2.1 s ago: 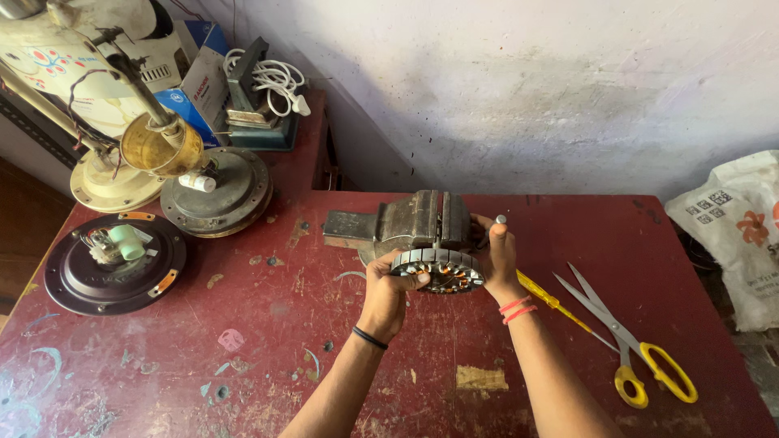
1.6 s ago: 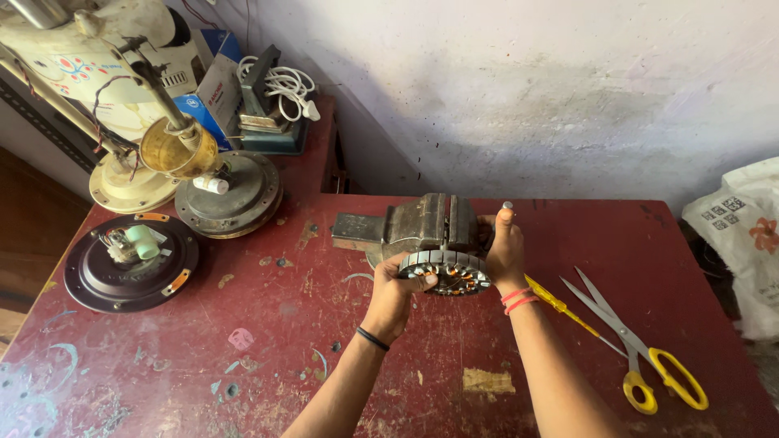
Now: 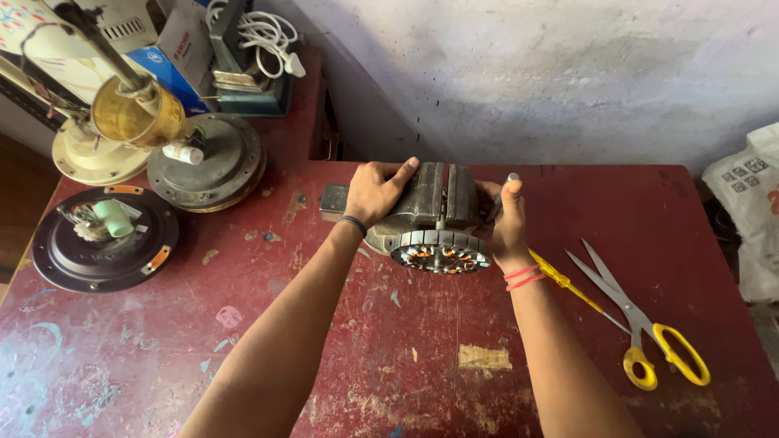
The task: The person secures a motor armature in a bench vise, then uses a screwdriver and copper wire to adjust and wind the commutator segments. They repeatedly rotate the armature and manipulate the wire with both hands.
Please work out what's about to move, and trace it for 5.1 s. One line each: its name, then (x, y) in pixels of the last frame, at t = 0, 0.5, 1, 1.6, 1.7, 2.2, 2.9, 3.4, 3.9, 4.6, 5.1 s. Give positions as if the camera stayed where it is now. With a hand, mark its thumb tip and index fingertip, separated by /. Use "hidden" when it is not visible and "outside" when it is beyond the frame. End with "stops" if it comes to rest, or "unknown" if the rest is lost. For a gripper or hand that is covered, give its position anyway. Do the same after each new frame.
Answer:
metal vise handle: (503, 197) (502, 192) (497, 193) (501, 189) (502, 187) (500, 181) (491, 186) (492, 185) (499, 179) (500, 202) (500, 202)
left hand: (416, 159)/(409, 176) (415, 161)/(408, 176) (413, 161)/(406, 177) (412, 161)/(407, 174) (412, 162)/(407, 170) (412, 164)/(403, 175) (406, 164)/(402, 174) (407, 170)/(402, 176) (401, 165)/(402, 158) (384, 251)/(380, 230) (443, 426)/outside
right hand: (522, 182)/(465, 185) (524, 180)/(468, 188) (523, 169)/(471, 183) (521, 170)/(469, 191) (523, 170)/(470, 191) (526, 161)/(476, 189) (472, 152)/(462, 164) (480, 153)/(470, 165) (478, 157)/(471, 171) (532, 258)/(528, 255) (486, 290)/(461, 291)

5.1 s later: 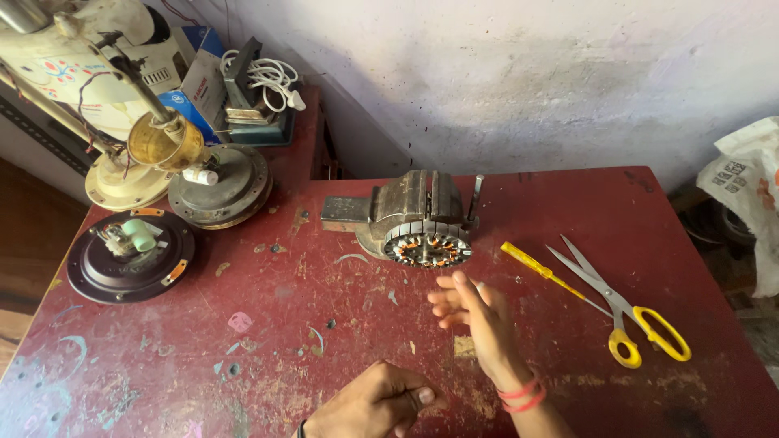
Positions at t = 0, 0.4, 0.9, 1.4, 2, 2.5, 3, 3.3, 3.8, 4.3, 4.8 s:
thin copper wire: hidden hidden hidden hidden (436, 292) (442, 283) (422, 302) (423, 293) (407, 302) (401, 268) (402, 266)
left hand: (429, 396)/(431, 411) outside/(432, 431) (427, 306)/(440, 284) (425, 278)/(424, 276) (401, 236)/(398, 224) (406, 219)/(430, 216) (395, 227)/(428, 215) (393, 238)/(420, 208) (388, 203)/(404, 220) (396, 212)/(413, 206) (385, 212)/(403, 220)
right hand: (462, 277)/(443, 283) (439, 283)/(425, 281) (427, 355)/(419, 345) (441, 261)/(438, 264) (442, 196)/(444, 203) (442, 201)/(444, 203) (423, 256)/(425, 248) (423, 260)/(428, 248) (410, 269)/(411, 258) (400, 263)/(400, 254) (404, 268)/(403, 261)

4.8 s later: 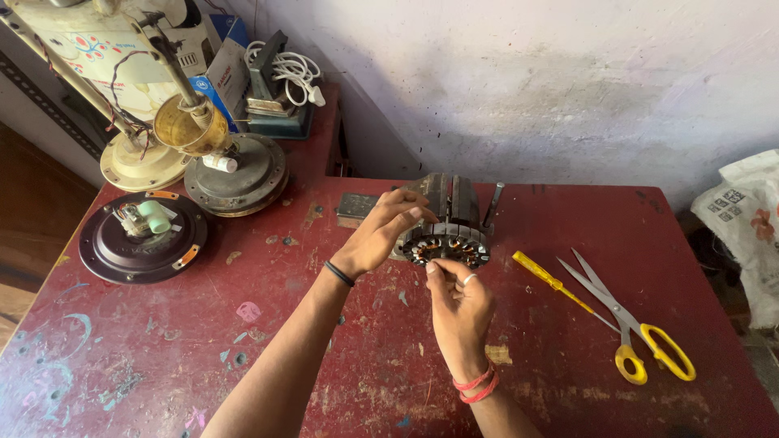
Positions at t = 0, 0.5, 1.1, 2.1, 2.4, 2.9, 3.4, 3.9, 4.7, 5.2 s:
yellow screwdriver: (556, 283) (556, 283) (556, 283) (556, 283) (556, 283) (556, 283) (543, 289) (613, 268) (579, 230) (579, 234)
thin copper wire: (430, 268) (435, 281) (428, 293) hidden hidden hidden hidden hidden hidden hidden
left hand: (417, 213)/(432, 222) (437, 235)/(435, 222) (453, 254)/(438, 226) (430, 231)/(450, 220) (428, 223)/(446, 217) (425, 255)/(413, 244) (429, 264)/(433, 277) (426, 255)/(431, 265) stops
right hand: (432, 270)/(431, 263) (435, 291)/(436, 288) (428, 308)/(427, 304) (426, 288)/(438, 274) (455, 251)/(462, 244) (513, 275)/(522, 262) (543, 297)/(552, 294) (586, 260)/(599, 251) (565, 234)/(570, 217) (567, 237)/(571, 220)

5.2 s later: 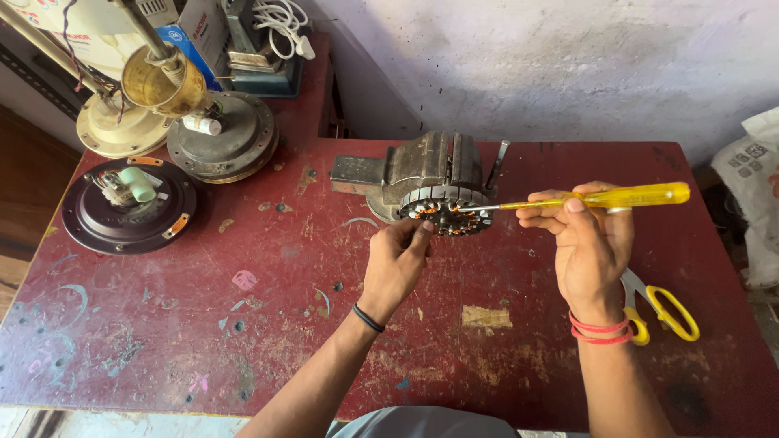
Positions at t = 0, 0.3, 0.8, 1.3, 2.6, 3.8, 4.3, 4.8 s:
yellow screwdriver: (590, 200) (588, 199) (560, 245) (534, 267) (548, 284) (518, 299) stops
left hand: (428, 224)/(433, 241) (431, 224)/(435, 235) (432, 220)/(441, 235) (442, 222)/(451, 246) (418, 205)/(438, 186) (433, 211)/(441, 190) (435, 212)/(442, 191) (434, 204)/(443, 193)
right hand: (576, 204)/(582, 185) (573, 203)/(575, 186) (541, 243)/(555, 226) (515, 261)/(535, 247) (538, 277)/(546, 280) (455, 227)/(464, 214) (461, 219)/(463, 213) (455, 219)/(460, 213)

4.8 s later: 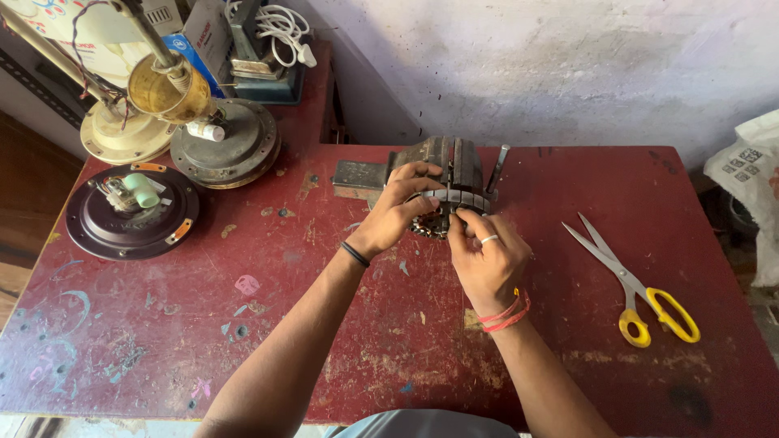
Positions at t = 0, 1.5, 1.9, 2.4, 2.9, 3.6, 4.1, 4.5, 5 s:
thin copper wire: hidden hidden hidden (439, 243) (443, 255) (446, 268) (465, 277) (510, 244) (496, 186)
left hand: (433, 204)/(442, 193) (456, 221)/(446, 195) (449, 216)/(446, 194) (430, 199)/(445, 192) (459, 223)/(447, 199) (457, 224)/(449, 200) (447, 221)/(449, 197) stops
right hand: (455, 218)/(460, 213) (460, 228)/(462, 220) (437, 253)/(441, 246) (437, 248)/(425, 252) (446, 263)/(439, 261) (451, 275)/(446, 270) (480, 283)/(467, 282) (540, 261)/(523, 264) (520, 172)/(504, 179)

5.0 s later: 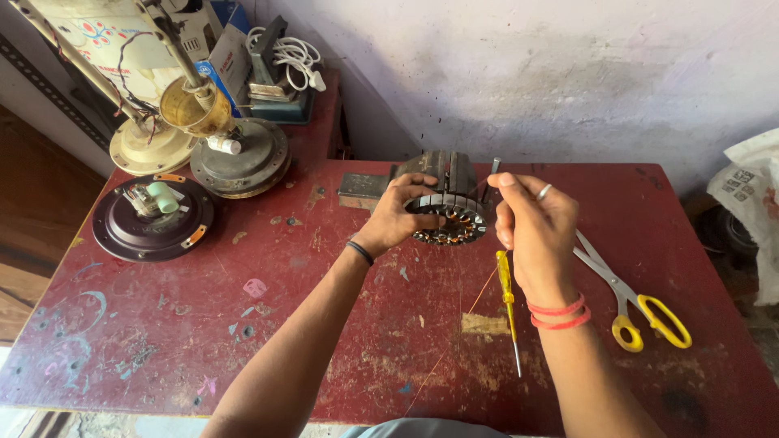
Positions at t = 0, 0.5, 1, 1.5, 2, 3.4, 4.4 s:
thin copper wire: (486, 192) (504, 232) (510, 277) (489, 263) (467, 249) (453, 184) hidden
left hand: (442, 224)/(440, 205) (440, 227)/(444, 191) (445, 227)/(445, 197) (436, 232)/(442, 199) (442, 226)/(443, 196) (436, 229)/(456, 198) (410, 231)/(435, 194)
right hand: (507, 179)/(493, 186) (528, 241)/(526, 252) (530, 288)/(534, 296) (480, 258)/(502, 241) (471, 253)/(469, 254) (455, 171)/(464, 174) (432, 218)/(433, 217)

